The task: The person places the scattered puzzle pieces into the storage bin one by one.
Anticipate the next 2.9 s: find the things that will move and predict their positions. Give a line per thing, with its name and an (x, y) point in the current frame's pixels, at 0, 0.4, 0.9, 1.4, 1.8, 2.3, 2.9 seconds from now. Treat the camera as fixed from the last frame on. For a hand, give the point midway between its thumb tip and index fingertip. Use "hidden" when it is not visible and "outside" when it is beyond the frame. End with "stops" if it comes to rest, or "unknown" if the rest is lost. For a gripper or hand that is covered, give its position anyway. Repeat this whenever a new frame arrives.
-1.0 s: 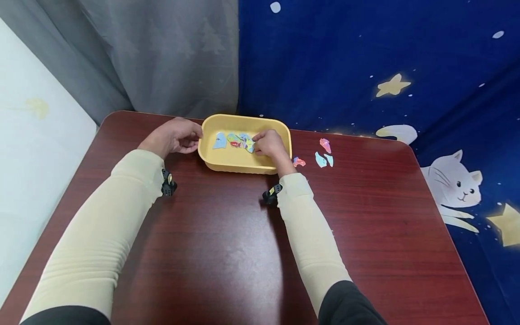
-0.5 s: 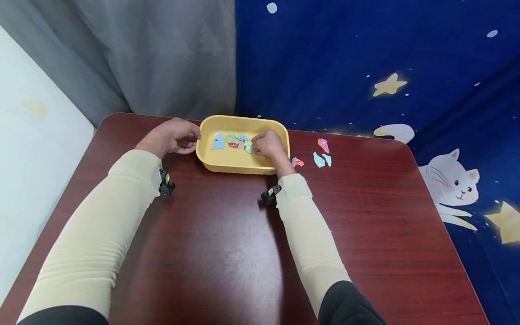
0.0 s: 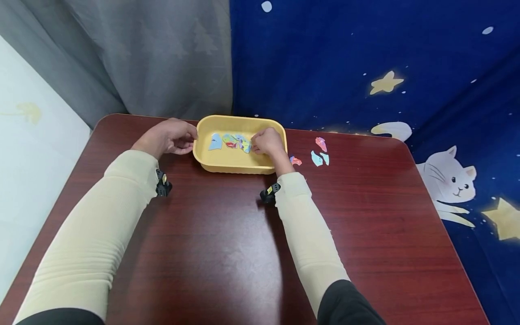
right hand: (248, 141) (253, 131) (272, 117) (296, 119) (300, 133) (294, 151) (292, 159)

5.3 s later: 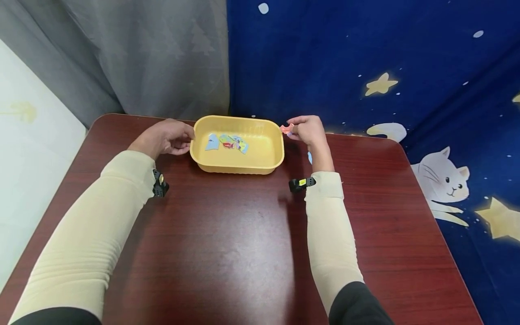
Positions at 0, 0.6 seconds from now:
red-orange puzzle piece: (287, 129) (268, 127)
right hand: (286, 125) (267, 124)

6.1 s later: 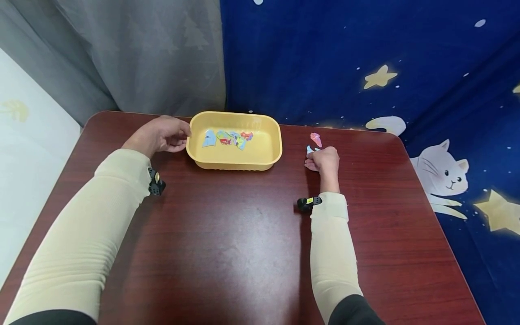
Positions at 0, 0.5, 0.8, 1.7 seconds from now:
larger light blue puzzle piece: (310, 152) (309, 151) (307, 149) (304, 130)
right hand: (305, 157) (304, 154) (303, 152) (299, 130)

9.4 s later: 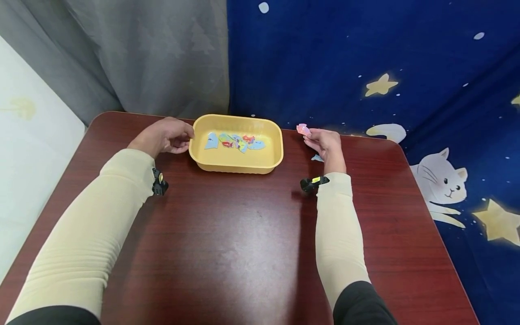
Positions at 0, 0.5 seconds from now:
pink puzzle piece: (304, 130) (288, 124)
right hand: (305, 132) (287, 126)

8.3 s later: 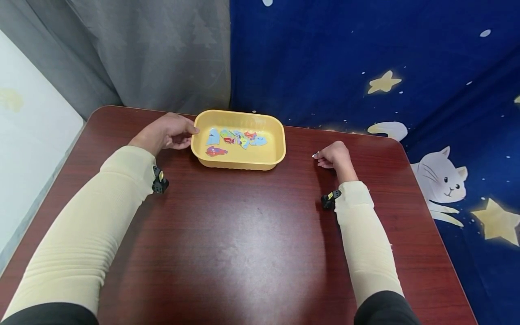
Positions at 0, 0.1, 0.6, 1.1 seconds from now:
small light blue puzzle piece: (317, 155) (317, 155) (315, 155) (306, 144)
right hand: (311, 157) (313, 157) (312, 154) (303, 142)

